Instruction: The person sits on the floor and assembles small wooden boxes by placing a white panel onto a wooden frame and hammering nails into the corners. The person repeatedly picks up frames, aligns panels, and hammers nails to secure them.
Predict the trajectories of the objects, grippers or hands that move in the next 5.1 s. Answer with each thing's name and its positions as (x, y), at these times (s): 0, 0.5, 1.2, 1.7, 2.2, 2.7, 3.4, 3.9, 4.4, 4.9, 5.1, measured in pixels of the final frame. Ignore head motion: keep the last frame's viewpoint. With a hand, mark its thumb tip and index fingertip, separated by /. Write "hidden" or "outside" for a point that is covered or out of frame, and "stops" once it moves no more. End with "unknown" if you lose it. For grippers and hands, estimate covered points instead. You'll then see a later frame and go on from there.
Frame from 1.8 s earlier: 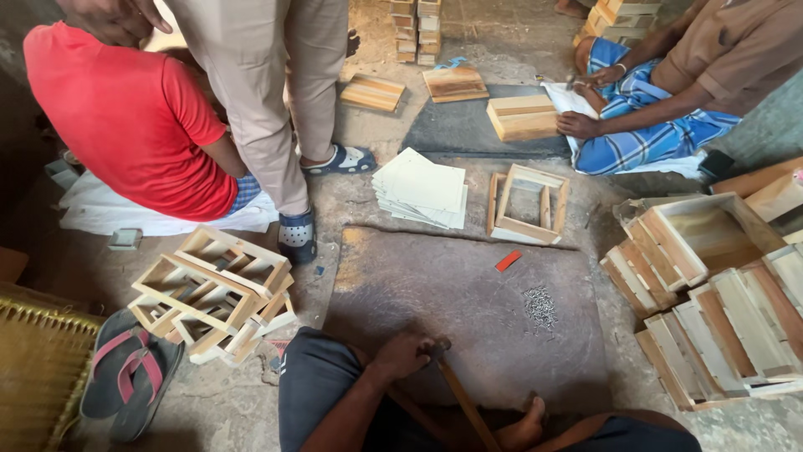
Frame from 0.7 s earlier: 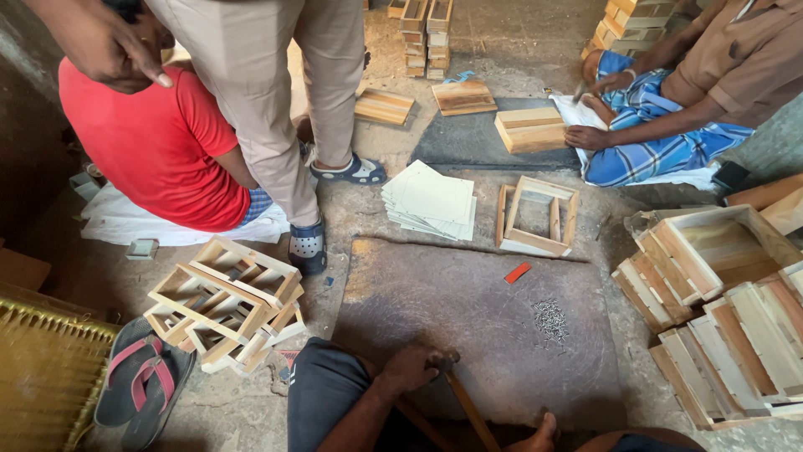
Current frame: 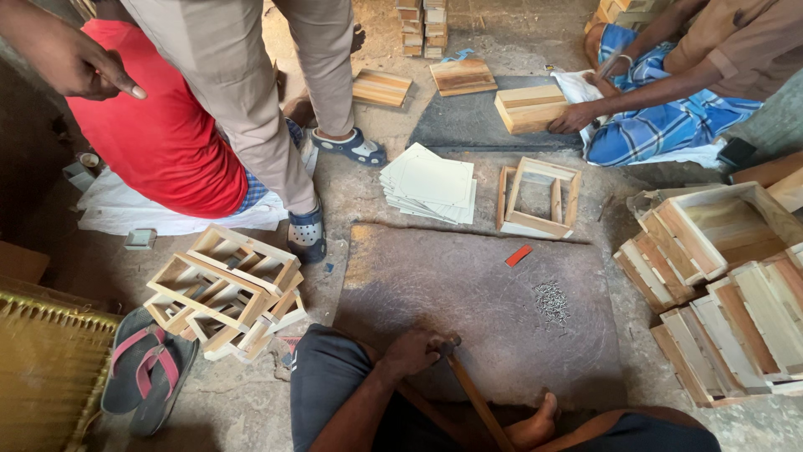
wooden-handled hammer: (470, 390) (472, 406) (478, 378) (558, 329) (571, 300) (583, 349) (568, 350) (525, 392) (521, 409) stops
shallow wooden box: hidden outside (455, 268) (443, 275) (438, 271) (450, 269) (452, 265) (450, 285) (432, 285) (436, 311) (440, 309)
left hand: (438, 357)/(444, 342) (435, 340)/(437, 326) (427, 280)/(398, 242) (433, 276)/(434, 251) (431, 281)/(440, 242) (422, 267)/(409, 245) (428, 261)/(413, 238) (423, 256)/(427, 246) (387, 313)/(384, 301) (397, 308)/(389, 291) (397, 312)/(388, 292)
right hand: (522, 378)/(528, 374) (692, 380)/(709, 375) (498, 354)/(512, 326) (546, 373)/(550, 372) (555, 347)/(557, 342) (556, 383)/(558, 386) (548, 384)/(550, 387) (514, 414)/(526, 410) (457, 314)/(474, 291) (463, 218)/(475, 220) (454, 184)/(465, 193)

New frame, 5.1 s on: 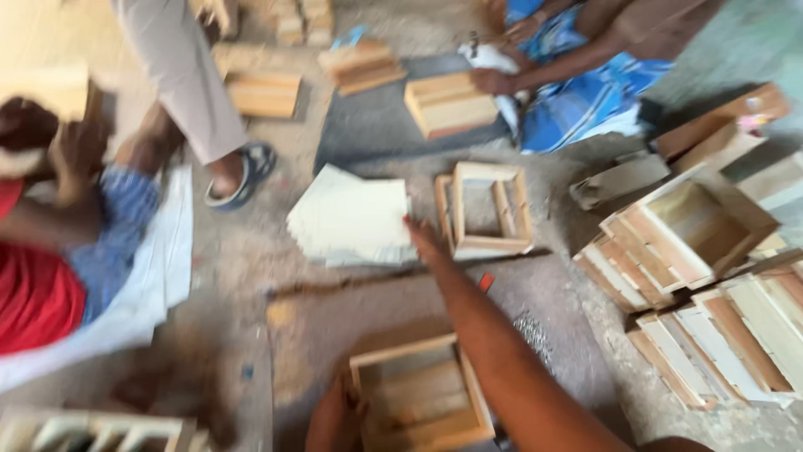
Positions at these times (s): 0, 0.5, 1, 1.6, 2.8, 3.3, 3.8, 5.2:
shallow wooden box: (420, 397) (417, 411) (410, 412) (396, 385) (400, 368) (401, 369) (396, 367) (393, 387)
white panel: (366, 213) (404, 307) (414, 422) (400, 387) (398, 361) (400, 362) (394, 359) (392, 379)
left hand: (366, 405)/(349, 377) (326, 371)/(323, 358) outside/(346, 417) (345, 440)/(351, 415) (500, 347)/(500, 347) (433, 325)/(433, 316) (419, 324)/(418, 319) (421, 339)/(419, 334)
right hand: (398, 219)/(412, 223) (457, 325)/(457, 323) (470, 444)/(480, 405) (459, 421)/(457, 397) (472, 407)/(471, 395) (465, 407)/(465, 384) (460, 408)/(460, 385) (456, 423)/(456, 396)

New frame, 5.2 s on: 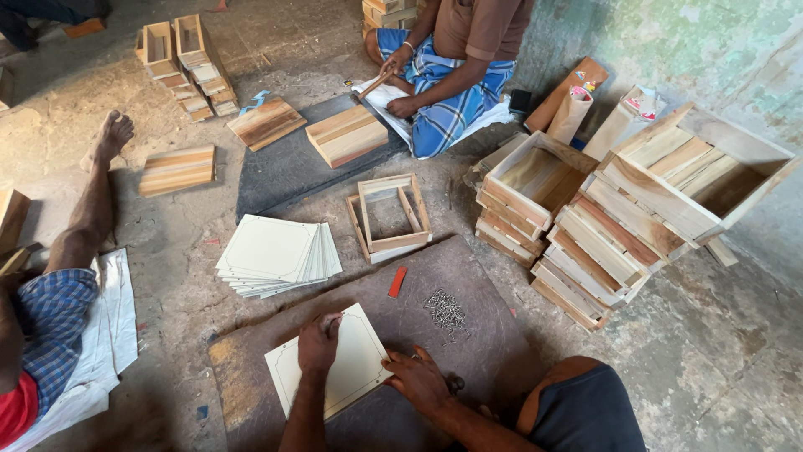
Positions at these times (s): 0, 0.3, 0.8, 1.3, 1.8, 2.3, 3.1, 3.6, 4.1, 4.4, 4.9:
wooden-handled hammer: (457, 385) (457, 385) (457, 385) (457, 385) (457, 385) (413, 378) (427, 363) (423, 357) (439, 416) (431, 414) (427, 423)
shallow wooden box: (331, 369) (331, 363) (333, 354) (328, 347) (329, 353) (325, 354) (329, 350) (327, 349) (334, 341) (339, 331) (337, 339)
white panel: (329, 363) (328, 357) (330, 348) (325, 340) (326, 347) (323, 348) (327, 344) (325, 342) (331, 334) (336, 326) (334, 333)
left hand: (340, 318)/(340, 315) (339, 316)/(338, 312) (332, 356)/(334, 348) (358, 364)/(357, 358) (371, 370)/(369, 365) (371, 369)/(369, 363) (368, 374)/(360, 327) (368, 375)/(360, 328) (312, 406)/(304, 378) (330, 399)/(313, 371) (329, 403)/(315, 375)
right hand: (387, 384)/(385, 362) (385, 381)/(384, 357) (388, 373)/(384, 350) (382, 364)/(381, 345) (419, 408)/(426, 357) (418, 401)/(421, 377) (430, 386)/(434, 372) (428, 384)/(436, 375) (437, 435)/(449, 438) (429, 433)/(446, 434) (425, 445)/(437, 428)

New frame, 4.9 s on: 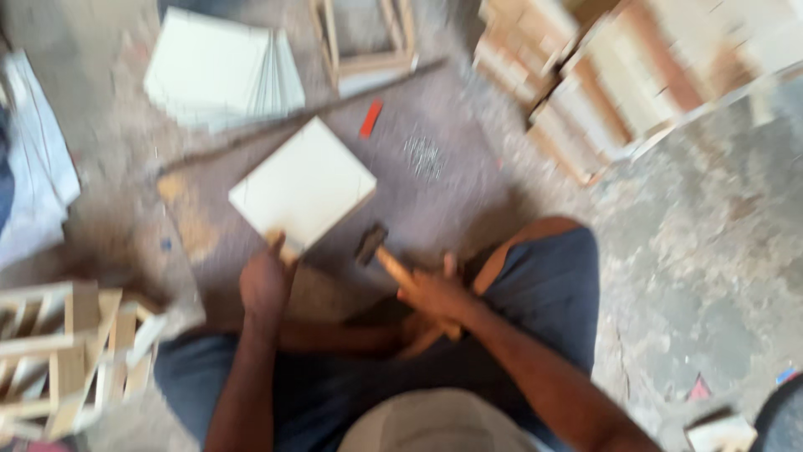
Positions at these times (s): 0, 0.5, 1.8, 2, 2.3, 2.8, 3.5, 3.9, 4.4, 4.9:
wooden-handled hammer: (401, 276) (410, 279) (402, 274) (393, 287) (381, 290) (365, 277) (327, 265) (351, 262) (358, 253) (381, 322)
shallow wooden box: (306, 193) (304, 195) (304, 195) (304, 195) (304, 195) (303, 189) (301, 187) (300, 190) (301, 187) (312, 240)
white panel: (302, 187) (300, 187) (300, 187) (300, 187) (300, 187) (299, 183) (297, 181) (296, 184) (297, 181) (307, 233)
small metal nail: hidden hidden hidden hidden (272, 234) (300, 241) (298, 239) (298, 238) (297, 238) hidden
left hand: (300, 258)/(282, 231) (411, 202)/(406, 192) (333, 228)/(343, 220) (259, 248)/(263, 240) (272, 239)/(270, 231) (302, 249)/(299, 244) (300, 245)/(297, 241) (297, 256)/(280, 216) (297, 257)/(278, 214) (306, 224)/(283, 202)
right hand: (398, 296)/(412, 280) (402, 297)/(418, 287) (394, 276)/(402, 267) (401, 285)/(401, 284) (396, 298)/(402, 302) (391, 296)/(398, 287) (365, 281)/(367, 261) (380, 290)/(382, 275) (367, 277)/(371, 261) (396, 332)/(403, 330)

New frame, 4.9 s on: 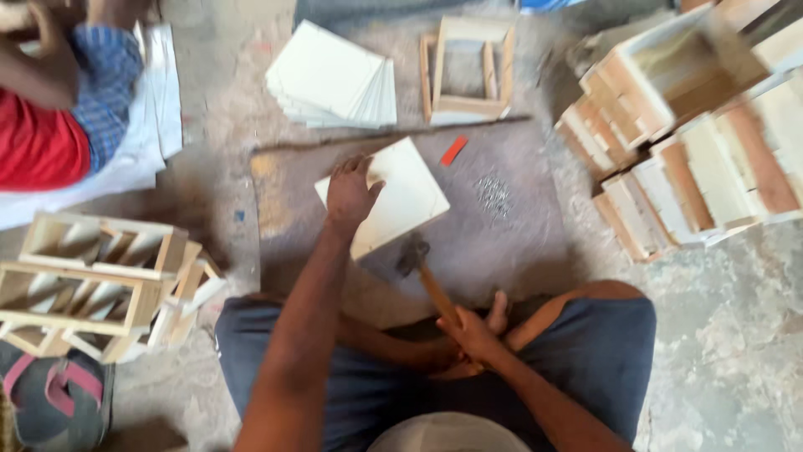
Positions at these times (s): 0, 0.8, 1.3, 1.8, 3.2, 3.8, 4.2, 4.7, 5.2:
wooden-handled hammer: (439, 299) (472, 241) (492, 226) (506, 237) (462, 269) (470, 266) (470, 234) (471, 221) (474, 224)
shallow wooden box: (385, 205) (383, 183) (368, 171) (370, 196) (370, 182) (370, 182) (374, 180) stops
white panel: (383, 197) (390, 201) (379, 192) (368, 188) (368, 175) (368, 175) (373, 173) stops
small metal nail: hidden hidden hidden hidden hidden (404, 191) (423, 201) stops
left hand: (387, 188)/(371, 161) (405, 196)/(382, 143) (386, 188)/(357, 163) (403, 237)/(388, 218) (499, 189)/(498, 188) (400, 195)/(399, 190) (418, 210)/(419, 203) (416, 211)/(417, 198) (415, 214)/(421, 186)
right hand: (442, 315)/(445, 315) (466, 268)/(470, 264) (477, 260)/(484, 246) (491, 257)/(493, 261) (453, 274)/(466, 260) (464, 272)/(460, 275) (467, 261)/(471, 255) (470, 250)/(477, 229) (470, 250)/(474, 241)

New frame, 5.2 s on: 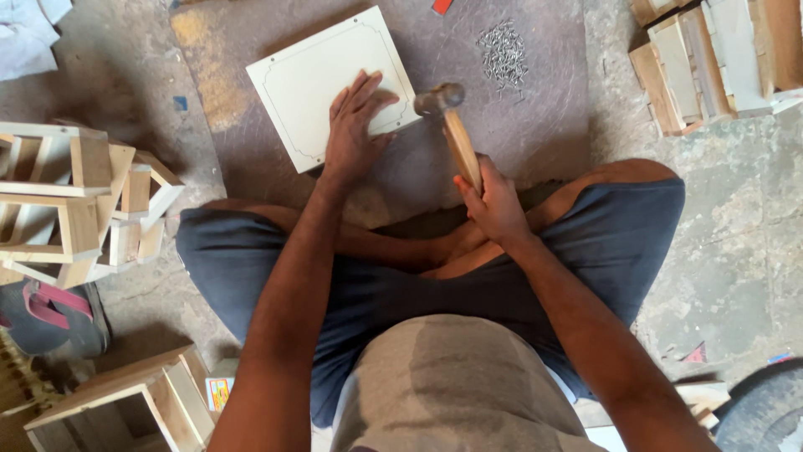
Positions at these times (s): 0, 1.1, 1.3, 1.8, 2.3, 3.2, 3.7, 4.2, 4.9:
wooden-handled hammer: (462, 148) (472, 154) (472, 153) (477, 146) (441, 142) (472, 166) (485, 157) (444, 188) (445, 187)
shallow wooden box: (336, 97) (335, 93) (335, 93) (335, 84) (331, 86) (338, 79) stops
white panel: (334, 89) (332, 85) (332, 85) (332, 75) (329, 78) (335, 71) stops
small metal nail: (398, 122) (380, 104) (385, 89) (396, 102) (395, 106) hidden hidden hidden hidden
left hand: (390, 140)/(393, 103) (374, 109)/(376, 99) (377, 97)/(382, 84) (390, 110)/(389, 102) (395, 113)/(392, 103) (398, 108)/(392, 52) (400, 98)/(392, 43) (496, 85)/(491, 85) (359, 117)/(363, 107)
right hand: (458, 181)/(464, 167) (460, 164)/(463, 172) (462, 163)/(464, 170) (464, 164)/(471, 171) (445, 167)/(456, 150) (471, 200)/(479, 198) (471, 184)/(481, 179) (445, 203)/(456, 204) (443, 198)/(439, 200)

